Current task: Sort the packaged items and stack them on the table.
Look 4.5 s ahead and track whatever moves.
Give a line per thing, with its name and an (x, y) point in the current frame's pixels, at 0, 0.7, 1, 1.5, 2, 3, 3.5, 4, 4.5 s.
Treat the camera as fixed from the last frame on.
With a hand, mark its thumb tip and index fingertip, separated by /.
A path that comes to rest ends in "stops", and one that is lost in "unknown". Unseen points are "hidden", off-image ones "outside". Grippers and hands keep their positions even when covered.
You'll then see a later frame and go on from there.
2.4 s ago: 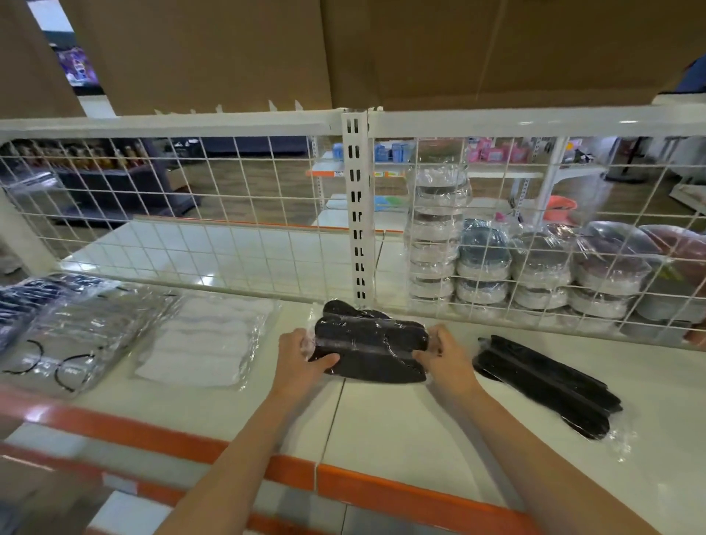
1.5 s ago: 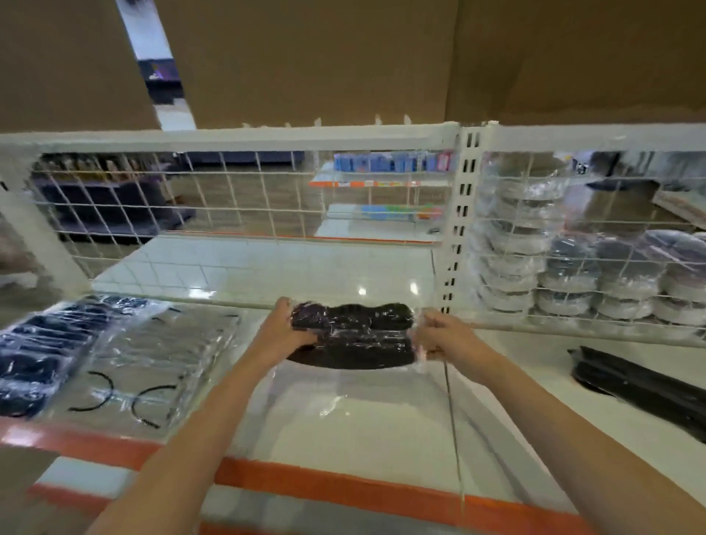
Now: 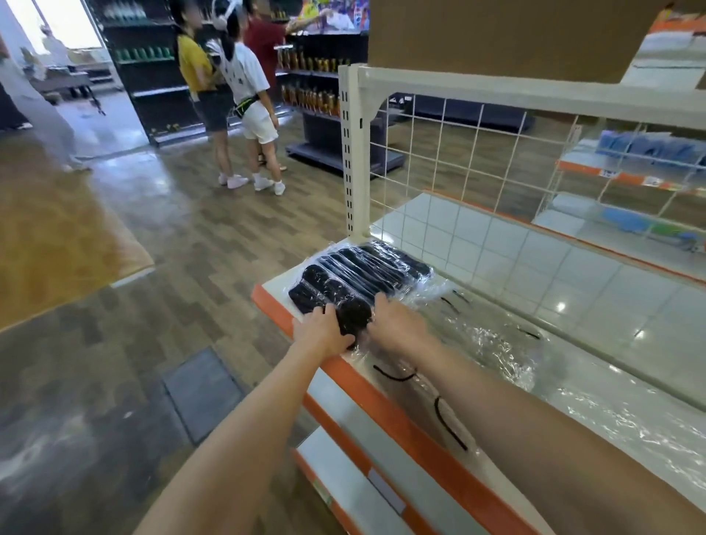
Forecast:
left hand: (353, 333)/(330, 304) (502, 374)/(489, 351) outside outside outside outside outside outside outside
right hand: (375, 318)/(376, 311) (562, 392)/(551, 350) outside unknown

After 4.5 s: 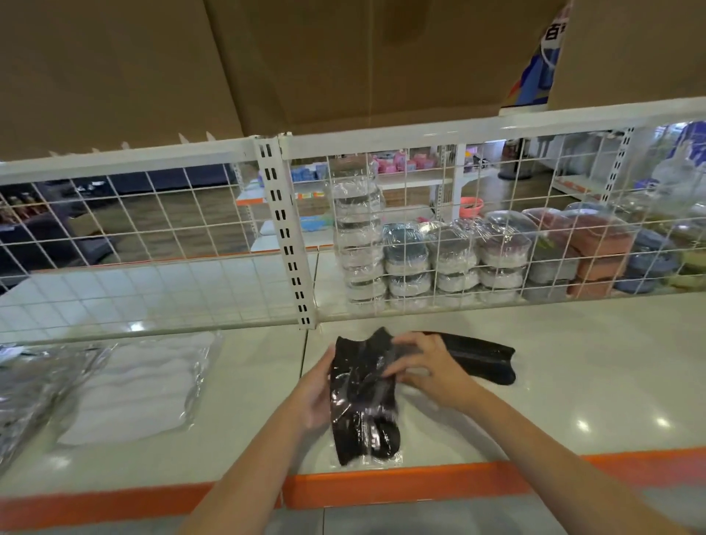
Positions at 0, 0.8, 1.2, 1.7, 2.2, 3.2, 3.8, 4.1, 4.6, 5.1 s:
black mask in clear wrapper: (469, 356) (449, 352) (358, 382) (335, 339) (333, 365) outside outside outside hidden hidden
left hand: (347, 350)/(369, 366) (346, 375)/(355, 368) (356, 373)/(356, 360) (335, 330)/(331, 318) (301, 383)/(275, 358) outside outside outside outside outside
right hand: (393, 381)/(380, 375) (438, 351)/(433, 351) (388, 371)/(384, 341) (363, 379)/(382, 382) (386, 362)/(390, 357) (2, 446)/(9, 440) outside outside outside outside

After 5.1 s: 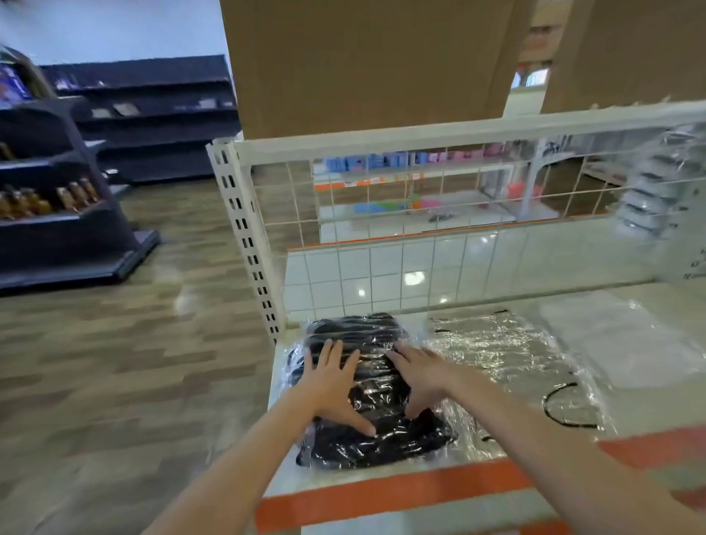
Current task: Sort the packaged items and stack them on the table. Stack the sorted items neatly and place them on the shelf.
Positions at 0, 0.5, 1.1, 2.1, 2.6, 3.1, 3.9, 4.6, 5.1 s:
large stack of packaged black masks: (366, 392) (360, 391) (364, 391) (360, 385) (358, 390) (359, 397) (355, 391) (346, 362) (349, 348)
left hand: (374, 431)/(359, 344) (359, 431)/(340, 346) (361, 432)/(347, 352) (343, 414)/(339, 362) (345, 432)/(338, 364) (314, 417)/(287, 373) (330, 428)/(281, 374) (318, 346)/(294, 355) (330, 330)/(307, 330)
right hand: (404, 411)/(385, 342) (403, 418)/(381, 343) (398, 422)/(373, 347) (404, 414)/(383, 374) (397, 419)/(380, 376) (406, 403)/(411, 372) (405, 408)/(405, 359) (373, 361)/(389, 335) (373, 353)/(391, 304)

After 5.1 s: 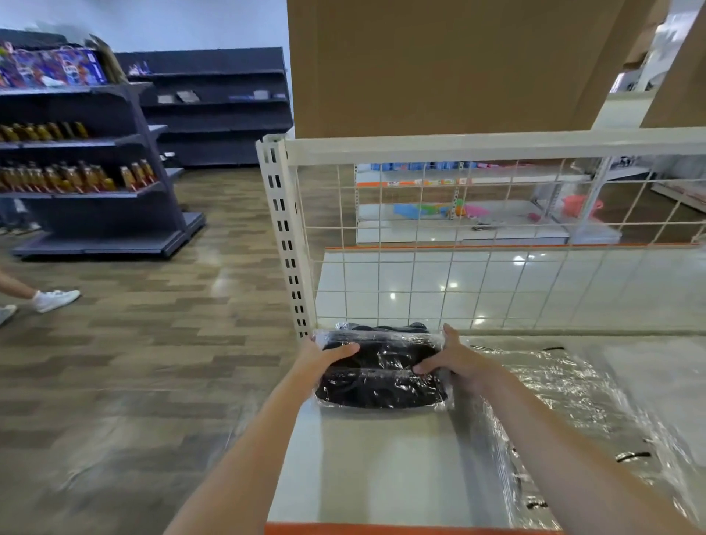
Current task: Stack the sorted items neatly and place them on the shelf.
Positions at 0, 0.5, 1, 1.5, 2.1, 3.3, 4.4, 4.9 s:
large stack of packaged black masks: (382, 370) (373, 376) (371, 413) (376, 423) (378, 422) (372, 434) stops
left hand: (364, 349)/(338, 342) (352, 368)/(338, 349) (314, 389)/(304, 362) (313, 388)/(319, 384) (344, 468)/(311, 378) (309, 363)/(306, 378) (390, 375)/(375, 340) (413, 397)/(395, 357)
right hand: (409, 381)/(431, 325) (408, 396)/(418, 344) (414, 457)/(445, 351) (409, 457)/(441, 356) (421, 474)/(427, 384) (419, 478)/(437, 380) (425, 479)/(419, 407) (416, 466)/(425, 386)

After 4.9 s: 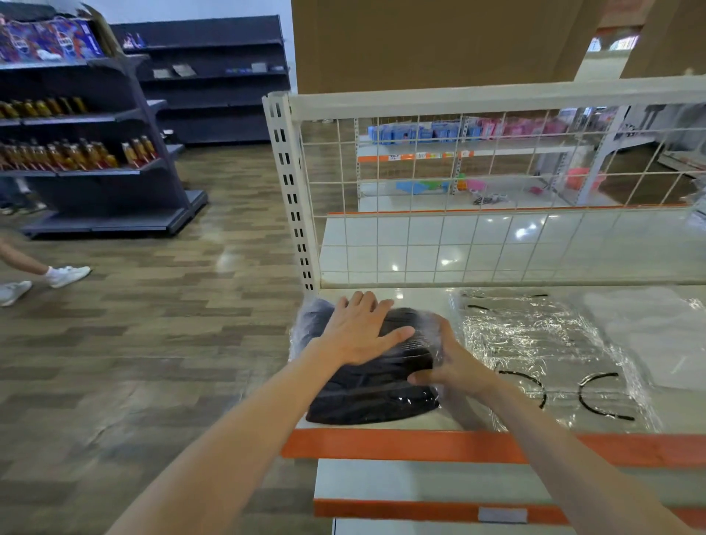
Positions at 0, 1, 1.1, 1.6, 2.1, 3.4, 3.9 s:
large stack of packaged black masks: (370, 364) (367, 366) (372, 348) (376, 352) (369, 338) stops
left hand: (406, 327)/(391, 298) (330, 393)/(303, 329) (336, 377)/(312, 318) (342, 382)/(324, 321) (335, 385)/(308, 314) (339, 380)/(315, 317) (330, 371)/(311, 309)
right hand: (408, 384)/(418, 322) (409, 397)/(409, 323) (413, 384)/(412, 309) (419, 380)/(422, 306) (415, 379)/(418, 304) (418, 378)/(411, 307) (418, 364)/(417, 299)

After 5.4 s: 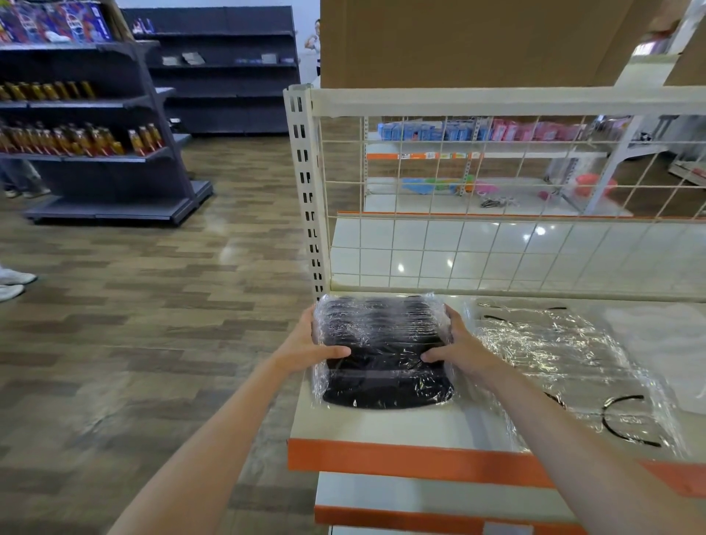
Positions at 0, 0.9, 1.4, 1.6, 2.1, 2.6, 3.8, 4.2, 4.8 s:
stack of packaged beige masks with black loops: (568, 375) (568, 375) (568, 375) (568, 375) (570, 379) (563, 377) (568, 362) (577, 387) (560, 365)
left hand: (353, 353)/(321, 307) (377, 345)/(378, 315) (386, 348)/(384, 319) (407, 347)/(405, 317) (554, 403)/(500, 313) (547, 363)/(478, 310) (522, 380)/(517, 350) (557, 400)/(513, 338) (540, 361)/(498, 315)
right hand: (420, 362)/(439, 307) (417, 354)/(413, 306) (461, 352)/(459, 321) (490, 355)/(483, 331) (618, 392)/(628, 331) (619, 394)/(610, 326) (649, 305)/(609, 306) (651, 383)/(599, 341) (605, 395)/(604, 346)

